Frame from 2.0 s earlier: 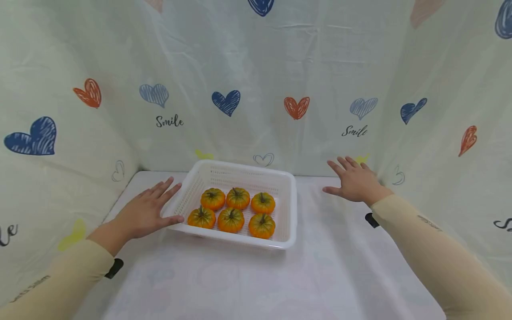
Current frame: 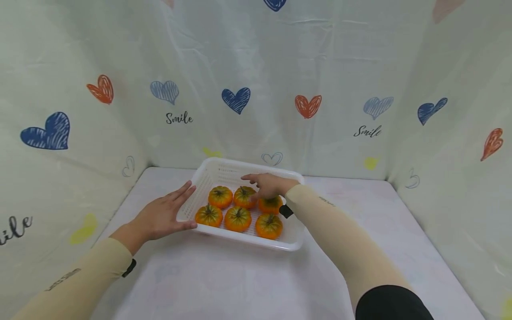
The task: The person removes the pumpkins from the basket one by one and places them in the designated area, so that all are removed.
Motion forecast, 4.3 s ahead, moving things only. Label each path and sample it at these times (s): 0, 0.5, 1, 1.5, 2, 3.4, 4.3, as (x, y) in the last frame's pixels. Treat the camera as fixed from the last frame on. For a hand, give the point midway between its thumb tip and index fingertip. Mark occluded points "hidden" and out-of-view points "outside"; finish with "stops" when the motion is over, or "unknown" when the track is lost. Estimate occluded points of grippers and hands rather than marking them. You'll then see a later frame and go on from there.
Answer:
small orange pumpkin: (245, 198) (244, 198) (243, 198) (245, 190) (265, 169) (321, 198) (321, 199)
right hand: (242, 191) (240, 198) (239, 199) (240, 191) (261, 169) (319, 198) (319, 199)

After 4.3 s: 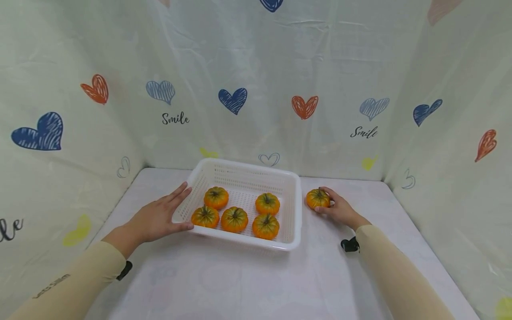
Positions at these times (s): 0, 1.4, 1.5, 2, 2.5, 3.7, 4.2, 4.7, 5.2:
right hand: (316, 200) (318, 199) (318, 199) (330, 192) (299, 158) (229, 211) (230, 220) stops

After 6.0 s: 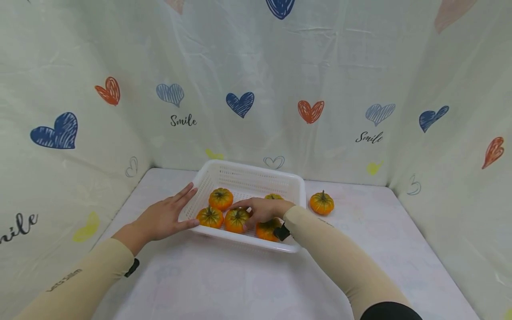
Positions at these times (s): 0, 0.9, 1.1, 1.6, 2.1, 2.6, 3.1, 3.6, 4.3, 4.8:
small orange pumpkin: (237, 220) (250, 194) (265, 184) (311, 179) (340, 187) (347, 199) (345, 206) stops
right hand: (232, 221) (247, 194) (263, 184) (311, 179) (339, 186) (347, 199) (344, 206) stops

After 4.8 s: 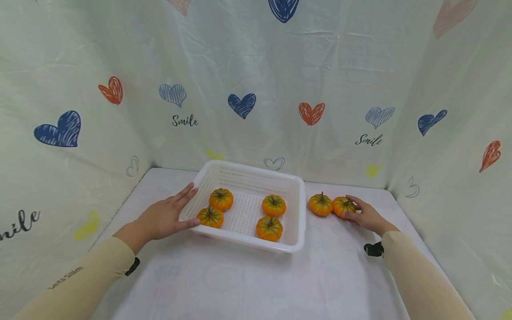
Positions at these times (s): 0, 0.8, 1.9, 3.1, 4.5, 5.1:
small orange pumpkin: (274, 205) (274, 205) (274, 205) (253, 208) stops
right hand: (344, 207) (354, 186) (258, 184) (249, 203) (248, 207) (250, 203)

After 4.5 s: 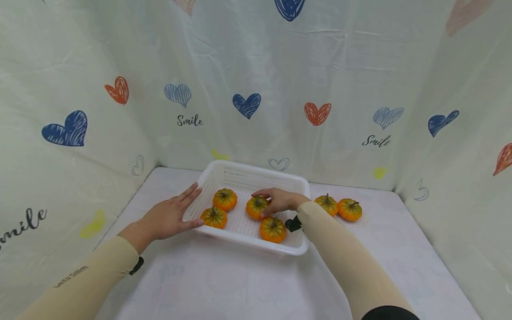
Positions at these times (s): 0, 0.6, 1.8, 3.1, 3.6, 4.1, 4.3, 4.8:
small orange pumpkin: (258, 208) (259, 205) (267, 189) (319, 182) (340, 189) (350, 196) (353, 196) (362, 197)
right hand: (252, 208) (254, 204) (262, 189) (316, 181) (338, 187) (350, 193) (352, 194) (361, 194)

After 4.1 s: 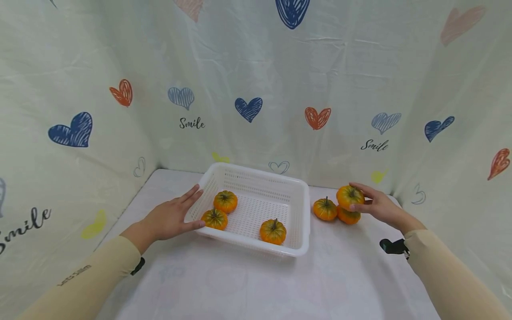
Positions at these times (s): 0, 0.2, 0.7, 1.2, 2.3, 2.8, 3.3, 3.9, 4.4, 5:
small orange pumpkin: (350, 198) (352, 199) (361, 199) (368, 199) (375, 207) (373, 214) stops
right hand: (349, 196) (352, 196) (360, 197) (367, 197) (375, 205) (374, 211) stops

